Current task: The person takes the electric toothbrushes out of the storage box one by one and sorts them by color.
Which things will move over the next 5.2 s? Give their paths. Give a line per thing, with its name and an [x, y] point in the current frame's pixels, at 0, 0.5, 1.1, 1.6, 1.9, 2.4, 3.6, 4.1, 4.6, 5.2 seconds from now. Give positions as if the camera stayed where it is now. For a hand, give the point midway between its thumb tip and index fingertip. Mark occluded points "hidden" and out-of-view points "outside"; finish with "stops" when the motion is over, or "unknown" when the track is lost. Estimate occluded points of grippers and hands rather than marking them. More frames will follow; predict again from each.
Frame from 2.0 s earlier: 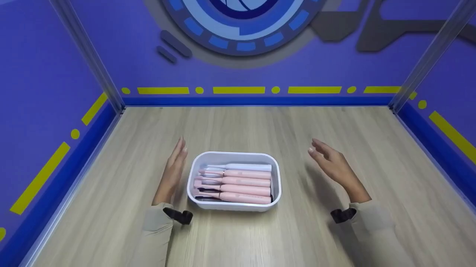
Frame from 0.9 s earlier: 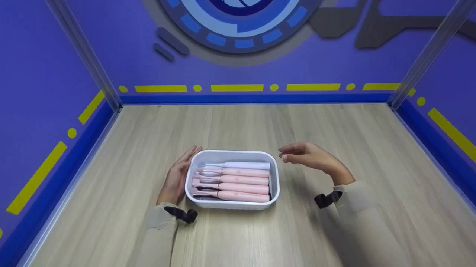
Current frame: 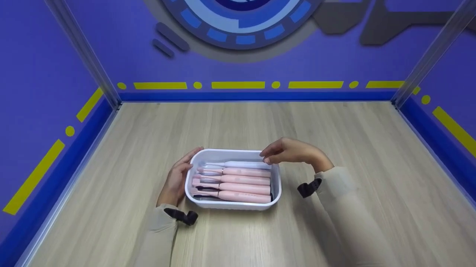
right hand: [266, 162] [254, 164] [246, 166] [245, 169] [244, 172] [242, 174] [237, 176] stops

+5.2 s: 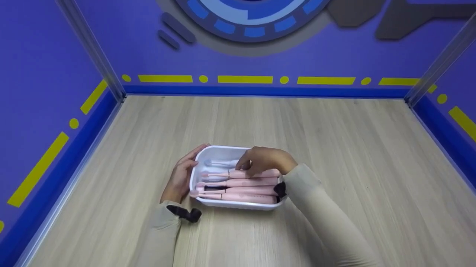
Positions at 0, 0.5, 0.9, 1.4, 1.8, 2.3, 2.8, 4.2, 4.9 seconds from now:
pink electric toothbrush: [242, 174] [243, 174] [243, 174] [243, 173] [245, 172] [245, 174] [245, 173] [250, 155] [259, 140]
right hand: [246, 175] [248, 176] [248, 176] [249, 174] [254, 173] [251, 177] [253, 176] [256, 158] [264, 144]

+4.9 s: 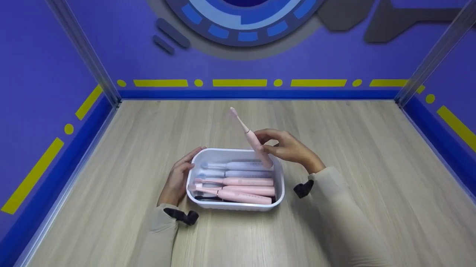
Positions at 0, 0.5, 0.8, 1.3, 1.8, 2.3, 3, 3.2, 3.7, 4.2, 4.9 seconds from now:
pink electric toothbrush: [254, 142] [267, 129] [276, 123] [280, 121] [285, 122] [288, 124] [289, 127] [290, 128] [291, 128] stops
right hand: [259, 146] [271, 135] [278, 129] [284, 127] [289, 128] [291, 128] [293, 131] [294, 132] [294, 133] [295, 134] [298, 135]

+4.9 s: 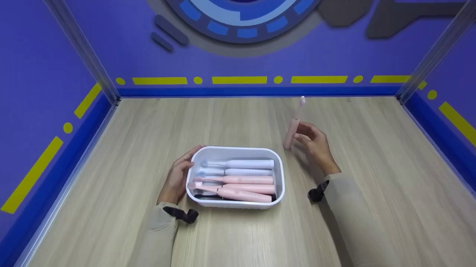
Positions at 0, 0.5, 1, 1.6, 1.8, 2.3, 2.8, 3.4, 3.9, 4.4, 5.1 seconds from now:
right hand: [298, 133] [302, 132] [304, 131] [301, 134] [297, 137] [282, 144] [269, 153] [259, 162] [253, 168] [251, 172] [247, 177]

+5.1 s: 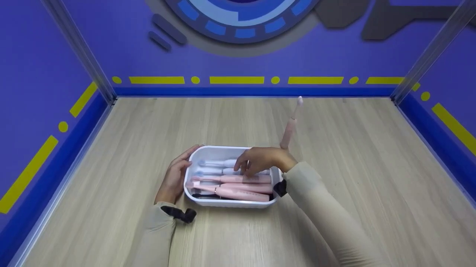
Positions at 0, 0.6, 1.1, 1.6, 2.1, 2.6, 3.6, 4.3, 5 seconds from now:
pink electric toothbrush: [234, 179] [234, 179] [234, 178] [234, 178] [234, 179] [234, 178] [233, 178] [234, 175] [235, 166]

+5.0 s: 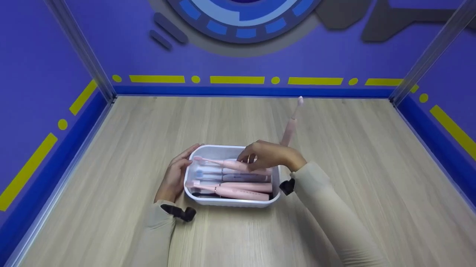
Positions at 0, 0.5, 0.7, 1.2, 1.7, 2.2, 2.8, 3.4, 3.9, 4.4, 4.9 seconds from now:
pink electric toothbrush: [236, 165] [238, 155] [240, 154] [243, 147] [251, 139] [259, 134] [268, 128] [286, 121] [295, 121] [300, 120] [304, 121]
right hand: [246, 169] [248, 160] [249, 157] [253, 153] [260, 146] [265, 143] [274, 138] [289, 131] [297, 129] [303, 130] [306, 130]

